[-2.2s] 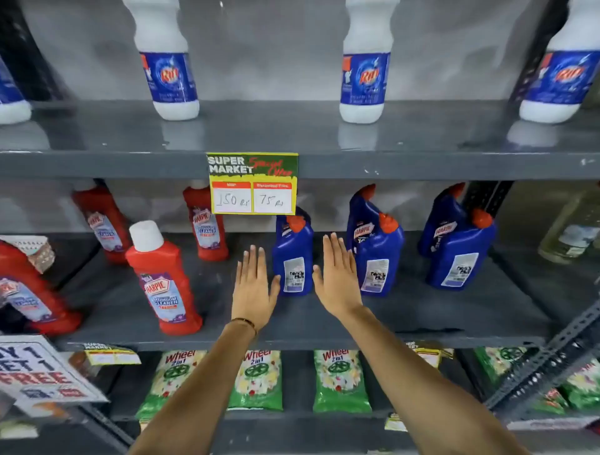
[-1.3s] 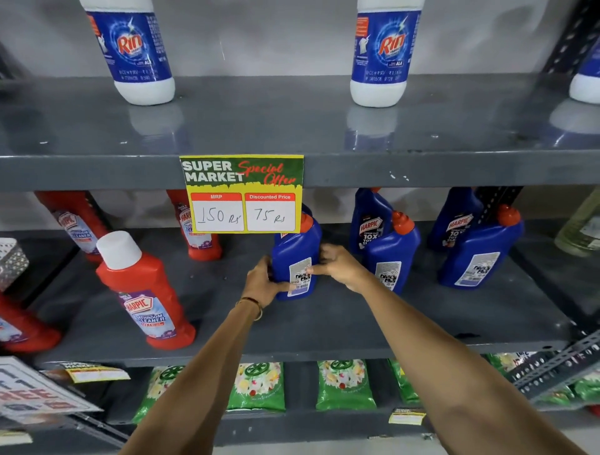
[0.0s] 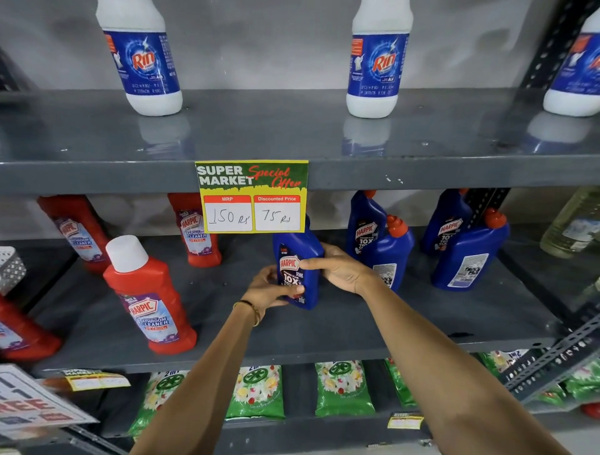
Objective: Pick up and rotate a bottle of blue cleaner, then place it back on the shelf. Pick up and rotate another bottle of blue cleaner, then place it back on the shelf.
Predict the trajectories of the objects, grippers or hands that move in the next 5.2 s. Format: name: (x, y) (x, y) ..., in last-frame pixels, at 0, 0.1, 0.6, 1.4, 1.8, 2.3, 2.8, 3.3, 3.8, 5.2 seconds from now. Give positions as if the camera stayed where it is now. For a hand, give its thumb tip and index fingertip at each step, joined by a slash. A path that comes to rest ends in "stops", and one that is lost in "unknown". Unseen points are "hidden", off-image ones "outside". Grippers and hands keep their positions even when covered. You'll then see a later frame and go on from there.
blue Harpic cleaner bottle: (387, 256) (387, 256) (387, 256) (387, 256) (387, 256) (385, 261) (399, 247) (417, 253) (406, 256) (389, 264)
left hand: (303, 289)/(289, 271) (303, 291)/(284, 271) (306, 296)/(277, 278) (322, 316)/(294, 310) (371, 302)/(341, 289) (381, 292)/(362, 269) (400, 274)/(373, 266) (392, 269)/(389, 269) (401, 281)/(392, 272) (421, 313)/(396, 305)
right hand: (297, 268)/(290, 248) (298, 271)/(291, 251) (291, 276)/(289, 253) (340, 293)/(347, 279) (400, 291)/(404, 286) (392, 285)/(390, 268) (394, 265)/(391, 240) (410, 258)/(402, 242) (418, 242)/(400, 237) (470, 283)/(464, 282)

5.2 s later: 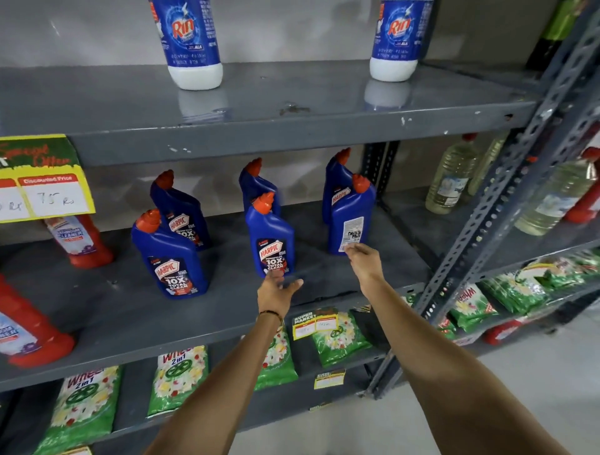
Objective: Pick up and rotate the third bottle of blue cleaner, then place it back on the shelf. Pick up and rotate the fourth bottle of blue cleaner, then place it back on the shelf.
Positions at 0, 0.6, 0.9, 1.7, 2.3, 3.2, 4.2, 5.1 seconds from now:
blue Harpic cleaner bottle: (351, 218) (349, 219) (348, 219) (360, 221) (364, 215) (358, 219) (376, 242) (381, 247)
left hand: (302, 281)/(284, 277) (346, 241)/(322, 229) (351, 244)/(330, 228) (365, 248)/(349, 234) (377, 240)/(354, 231) (357, 248)/(345, 244) (369, 273)/(357, 269) (367, 279)/(351, 274)
right hand: (344, 247)/(343, 247) (359, 234)/(359, 221) (359, 232)/(357, 223) (355, 234)/(351, 216) (375, 217)/(363, 206) (370, 249)/(366, 242) (387, 265)/(387, 261) (390, 280)/(389, 272)

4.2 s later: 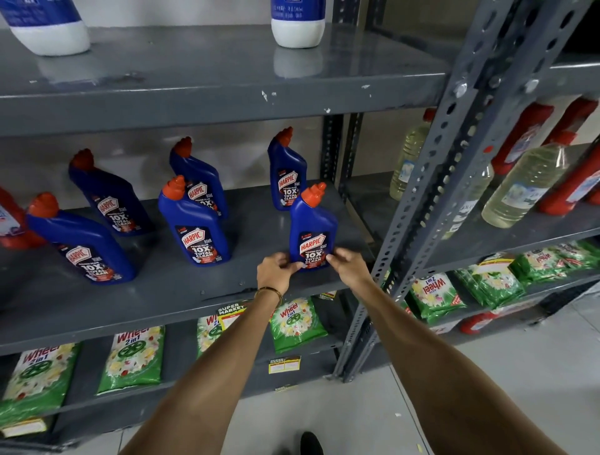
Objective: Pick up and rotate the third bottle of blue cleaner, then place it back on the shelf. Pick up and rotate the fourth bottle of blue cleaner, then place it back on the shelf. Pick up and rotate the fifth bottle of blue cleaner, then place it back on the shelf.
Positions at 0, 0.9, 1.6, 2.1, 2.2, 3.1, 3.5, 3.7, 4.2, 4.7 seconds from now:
blue Harpic cleaner bottle: (193, 226) (193, 226) (193, 226) (196, 226) (196, 225) (193, 255) stops
left hand: (302, 264)/(293, 259) (298, 270)/(287, 264) (178, 279)/(169, 274) (191, 259)/(183, 250) (193, 258)/(189, 248) (185, 284)/(180, 272) (183, 287)/(178, 274) (182, 287)/(177, 275) (121, 305)/(119, 291) (64, 297)/(64, 289)
right hand: (326, 256)/(330, 251) (327, 271)/(329, 263) (247, 281)/(253, 280) (215, 256)/(231, 236) (217, 254)/(224, 237) (216, 282)/(217, 270) (216, 284)/(217, 270) (215, 283)/(216, 270) (207, 298)/(217, 293) (152, 310)/(166, 306)

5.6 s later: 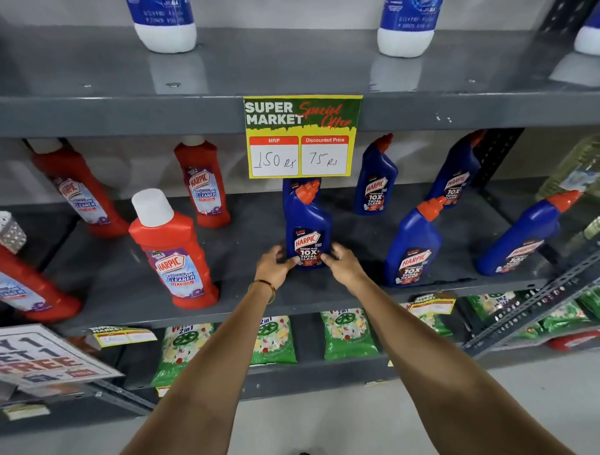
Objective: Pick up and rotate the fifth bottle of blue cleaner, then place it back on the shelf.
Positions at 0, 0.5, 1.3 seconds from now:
blue Harpic cleaner bottle: (307, 230) (310, 249) (311, 254)
left hand: (300, 259)/(287, 249) (298, 281)/(288, 272) (299, 285)/(289, 275)
right hand: (321, 255)/(322, 246) (324, 275)/(323, 270) (325, 280)/(326, 272)

